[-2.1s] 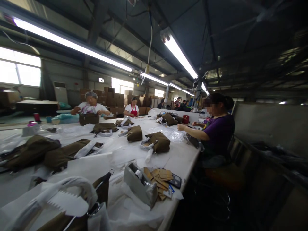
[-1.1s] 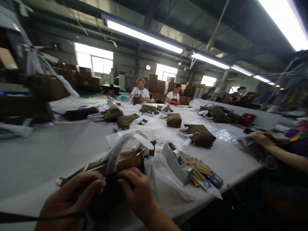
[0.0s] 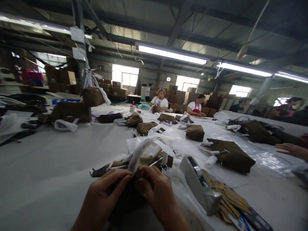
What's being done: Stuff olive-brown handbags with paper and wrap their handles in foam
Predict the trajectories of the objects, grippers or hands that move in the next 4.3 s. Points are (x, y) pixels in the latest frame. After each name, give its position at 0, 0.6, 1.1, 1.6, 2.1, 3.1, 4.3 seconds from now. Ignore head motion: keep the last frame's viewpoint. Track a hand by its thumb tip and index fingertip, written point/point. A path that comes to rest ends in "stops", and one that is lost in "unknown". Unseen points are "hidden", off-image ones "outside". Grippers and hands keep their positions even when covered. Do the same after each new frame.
olive-brown handbag with foam-wrapped handles: (132, 181) (134, 176) (134, 177) (134, 175) (134, 174) (134, 175) (134, 177)
left hand: (129, 179)/(130, 177) (130, 179)/(132, 177) (131, 179)/(135, 177) (132, 180)/(137, 178) (130, 180)/(135, 180) (131, 180)/(137, 182) (134, 184)/(138, 185)
right hand: (145, 181)/(139, 173) (142, 176)/(138, 173) (145, 172)/(143, 177) (140, 176)/(139, 174) (137, 178)/(136, 178) (139, 183)/(134, 177) (140, 183)/(135, 178)

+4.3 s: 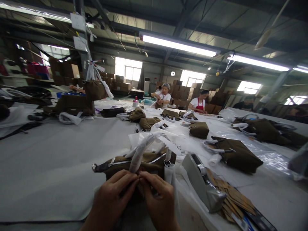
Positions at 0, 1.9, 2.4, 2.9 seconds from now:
olive-brown handbag with foam-wrapped handles: (136, 173) (140, 178) (151, 162) (230, 128)
right hand: (143, 179)/(138, 174) (159, 176)/(161, 165) (160, 183)/(176, 163) (220, 143)/(213, 142)

